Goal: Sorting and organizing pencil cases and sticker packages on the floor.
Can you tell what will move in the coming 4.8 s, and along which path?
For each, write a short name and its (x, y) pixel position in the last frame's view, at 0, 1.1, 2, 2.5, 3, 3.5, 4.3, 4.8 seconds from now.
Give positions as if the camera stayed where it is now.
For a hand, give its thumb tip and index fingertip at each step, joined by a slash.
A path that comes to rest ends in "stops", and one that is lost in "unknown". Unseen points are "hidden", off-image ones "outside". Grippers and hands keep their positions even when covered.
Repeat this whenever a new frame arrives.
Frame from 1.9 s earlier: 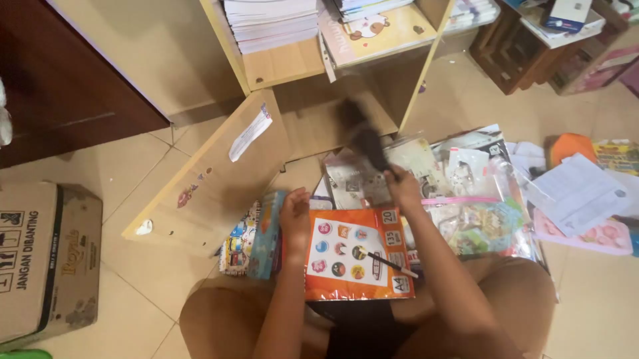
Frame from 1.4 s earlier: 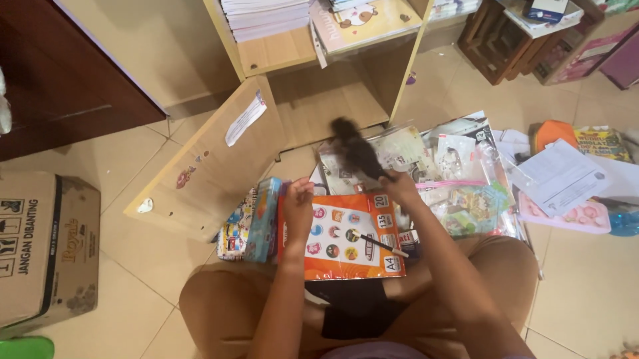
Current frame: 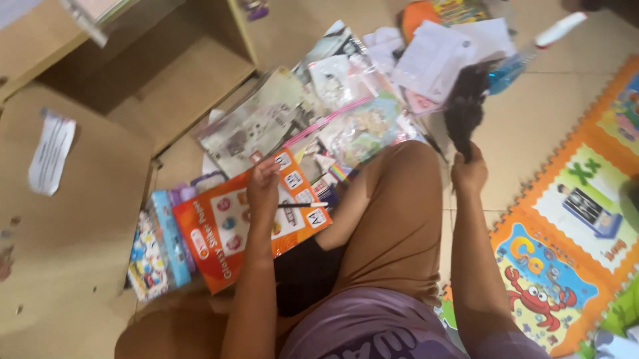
black feather duster: (465, 108) (431, 103) stops
orange sticker paper pack: (250, 219) (250, 219) (232, 218) (218, 199) (196, 160) (155, 90) (173, 80) (155, 78)
black pen with white tip: (303, 204) (278, 205) (299, 157) (303, 142) (276, 108) (230, 47) (267, 179) (276, 174)
left hand: (275, 171)/(272, 161) (210, 215)/(205, 208) (173, 240)/(166, 231) (159, 248)/(151, 233) (150, 212)/(150, 211) (145, 130)/(118, 116) (184, 107)/(168, 91) (189, 142)/(173, 135)
right hand: (457, 152)/(468, 138) (268, 214)/(269, 206) (287, 158)/(290, 155) (283, 157)/(283, 147) (257, 115)/(240, 114) (218, 63)/(212, 58) (271, 187)/(264, 183) (296, 120)/(302, 93)

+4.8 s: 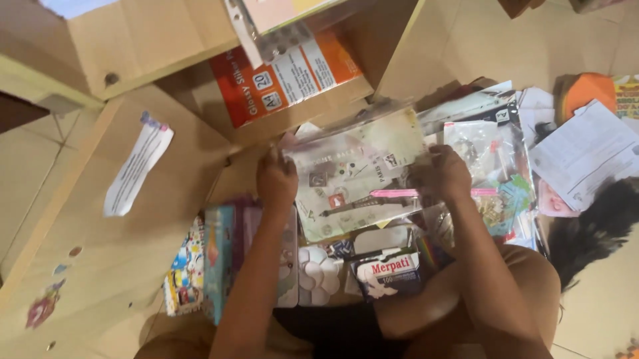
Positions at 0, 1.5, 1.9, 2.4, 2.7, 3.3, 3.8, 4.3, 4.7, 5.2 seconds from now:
Eiffel Tower plastic folder: (357, 175) (291, 77) (280, 79) (289, 76) (288, 73) (286, 71) (288, 72) (279, 75) stops
translucent glitter pencil case: (286, 264) (286, 264) (286, 264) (286, 264) (286, 264) (286, 264) (286, 264) (286, 264) (271, 255) (268, 255)
colorful bus-print zip pouch: (186, 271) (186, 271) (186, 271) (186, 271) (186, 271) (186, 271) (186, 271) (186, 271) (186, 271) (162, 288)
left hand: (290, 159)/(276, 145) (270, 91)/(237, 71) (277, 122)/(256, 114) (266, 121)/(240, 99) (262, 112)/(238, 90) (264, 116)/(242, 95) (271, 117)/(240, 96) (250, 184)/(239, 162) (188, 265)/(177, 246) (150, 275)/(152, 262)
right hand: (413, 181)/(433, 152) (351, 52)/(351, 31) (316, 105)/(314, 78) (335, 89)/(330, 77) (334, 83)/(331, 67) (339, 84)/(351, 66) (341, 91)/(354, 63) (340, 149)/(337, 130) (288, 255)/(300, 233) (251, 288)/(263, 255)

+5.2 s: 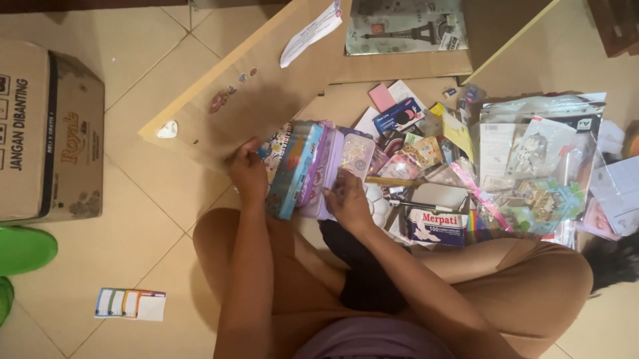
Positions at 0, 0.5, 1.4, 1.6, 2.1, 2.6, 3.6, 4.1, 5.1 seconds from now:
blue ice-cream pencil case: (300, 172) (305, 160) (307, 168) (303, 166) (303, 166) (303, 167) (296, 166) (288, 165) (329, 179)
lilac cartoon pencil case: (327, 175) (327, 175) (327, 175) (327, 175) (327, 175) (338, 183) (390, 180) (404, 188) (379, 190)
translucent glitter pencil case: (353, 168) (355, 174) (362, 182) (389, 184) (396, 171) stops
dark purple Frozen pencil case: hidden hidden (363, 164) (363, 164) (363, 164) (363, 164) (374, 161) (394, 166) (363, 169)
colorful bus-print zip pouch: (275, 155) (258, 167) stops
Merpati envelope box: (437, 226) (437, 226) (437, 226) (437, 226) (455, 226) (438, 225) stops
left hand: (250, 152)/(255, 142) (278, 174)/(272, 162) (320, 180)/(290, 158) (316, 175)/(290, 156) (318, 170)/(285, 155) (316, 170)/(287, 157) (309, 167)/(289, 160) (281, 151)/(305, 165) (316, 164)/(333, 164)
right hand: (325, 193)/(342, 171) (294, 193)/(319, 163) (362, 200)/(372, 196) (386, 202)/(395, 199) (396, 201)/(416, 178) (332, 205)/(346, 185) (388, 207)/(385, 195) (401, 220)/(385, 199) (392, 218)/(376, 191)

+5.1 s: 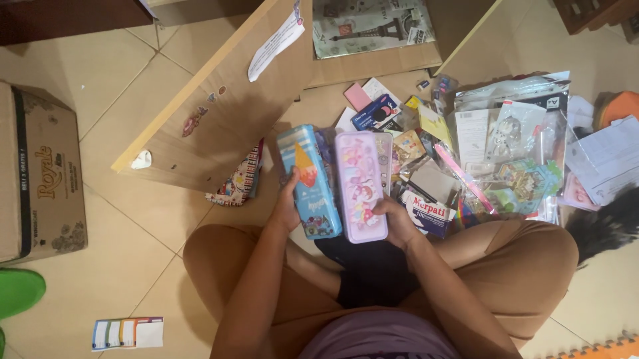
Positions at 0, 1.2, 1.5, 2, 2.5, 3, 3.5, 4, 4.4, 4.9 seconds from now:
blue ice-cream pencil case: (310, 182) (322, 188) (318, 188) (325, 171) (340, 65) (307, 48) (310, 40) (315, 31) (315, 31) hidden
lilac cartoon pencil case: (360, 186) (366, 194) (353, 194) (349, 167) (353, 32) (303, 41) (306, 29) (314, 12) stops
dark purple Frozen pencil case: (327, 170) (337, 157) hidden hidden hidden hidden hidden hidden hidden hidden
purple Frozen pencil case with white label: (296, 173) (296, 173) (296, 173) (296, 173) (296, 173) (296, 173) (296, 173) (295, 168) (298, 167) (359, 77)
left hand: (295, 169)/(313, 167) (321, 180)/(325, 173) (323, 180)/(313, 169) (337, 158)/(338, 151) (329, 78)/(312, 63) (335, 102)/(315, 84) (337, 107)/(318, 88) (279, 147)/(274, 127) (295, 169)/(278, 156) (288, 152)/(281, 145)
right hand: (376, 212)/(358, 188) (375, 197)/(358, 202) (359, 199)/(363, 183) (363, 191)/(369, 165) (360, 45)/(346, 45) (305, 17)/(313, 18) (302, 51)/(307, 20) (348, 92)/(353, 80) (302, 178)/(314, 182) (372, 102)/(369, 107)

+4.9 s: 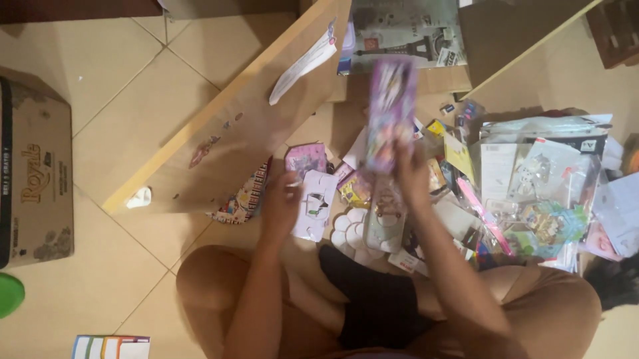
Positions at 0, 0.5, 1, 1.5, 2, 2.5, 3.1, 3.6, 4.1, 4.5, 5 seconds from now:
translucent glitter pencil case: (385, 214) (385, 214) (385, 214) (375, 197) (364, 195) (411, 190) (357, 24) (351, 24) (344, 23) stops
purple Frozen pencil case with white label: (390, 114) (337, 53) (344, 50) (344, 50) (344, 50) (344, 50) hidden hidden hidden hidden hidden
colorful bus-print zip pouch: (245, 197) (238, 194) (239, 200) (239, 200) (250, 187) (242, 182) (275, 157) (277, 154) (284, 157) (307, 173) (330, 180)
small pink pouch: hidden hidden hidden hidden hidden hidden hidden hidden hidden (311, 149) (326, 159)
light blue pouch: hidden hidden hidden hidden hidden hidden hidden hidden hidden (309, 188) (339, 192)
left hand: (302, 185)/(295, 176) (262, 211)/(242, 184) (291, 192)/(256, 169) (299, 194)/(276, 177) (270, 204)/(240, 184) (251, 185)/(233, 175) (289, 170)/(265, 153) (291, 179)/(270, 154) (293, 178)/(255, 162) (302, 185)/(299, 174) (321, 203)/(313, 178)
right hand: (403, 145)/(397, 147) (345, 17)/(339, 25) (384, 181)/(399, 164) (374, 214)/(402, 193) (357, 228)/(388, 193) (441, 207)/(403, 195) (339, 1)/outside (313, 20)/(317, 11) (362, 105)/(361, 98) (326, 175)/(335, 157) (348, 192)/(367, 159)

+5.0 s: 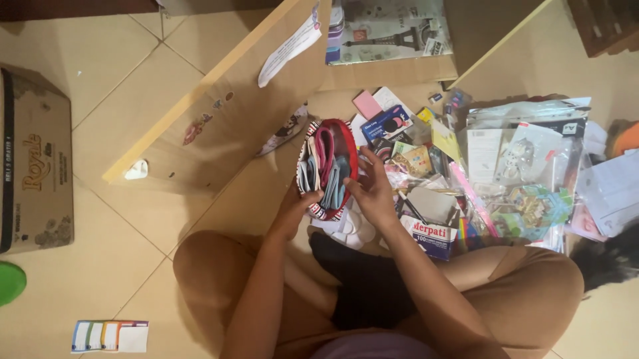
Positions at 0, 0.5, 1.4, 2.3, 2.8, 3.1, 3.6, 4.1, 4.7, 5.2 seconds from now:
colorful bus-print zip pouch: (327, 170) (279, 196) (307, 183) (285, 186) (332, 222) stops
pink-purple bunny character pouch: hidden (339, 178) (382, 192) stops
white rainbow pouch: hidden hidden hidden (341, 196) (361, 228) (367, 231) (342, 237) (322, 202) (321, 231) (287, 190)
small pink pouch: (323, 150) (269, 176) (301, 158) (386, 162) (386, 194) (384, 196) (351, 212) (395, 212) (345, 206) (301, 214)
small cream cartoon pouch: hidden hidden hidden (363, 152) (365, 190) (367, 201) (346, 237) (341, 221) (340, 216) (340, 212)
light blue pouch: (336, 182) (327, 188) (312, 197) (355, 236) (386, 265) (394, 275) (373, 262) (403, 254) stops
left hand: (320, 192)/(312, 169) (283, 201)/(272, 186) (284, 187)/(281, 178) (270, 185)/(266, 176) (352, 239)/(370, 209) (360, 262)/(371, 222) (338, 209)/(339, 202) (318, 209)/(333, 202) (319, 210)/(336, 197) (285, 207)/(271, 195)
right hand: (345, 180)/(363, 148) (303, 211)/(306, 191) (331, 206)/(332, 184) (361, 193)/(366, 175) (374, 216)/(375, 197) (383, 220)/(381, 203) (355, 243)/(361, 216) (424, 212)/(421, 206) (375, 236)/(369, 213) (343, 233)/(370, 199)

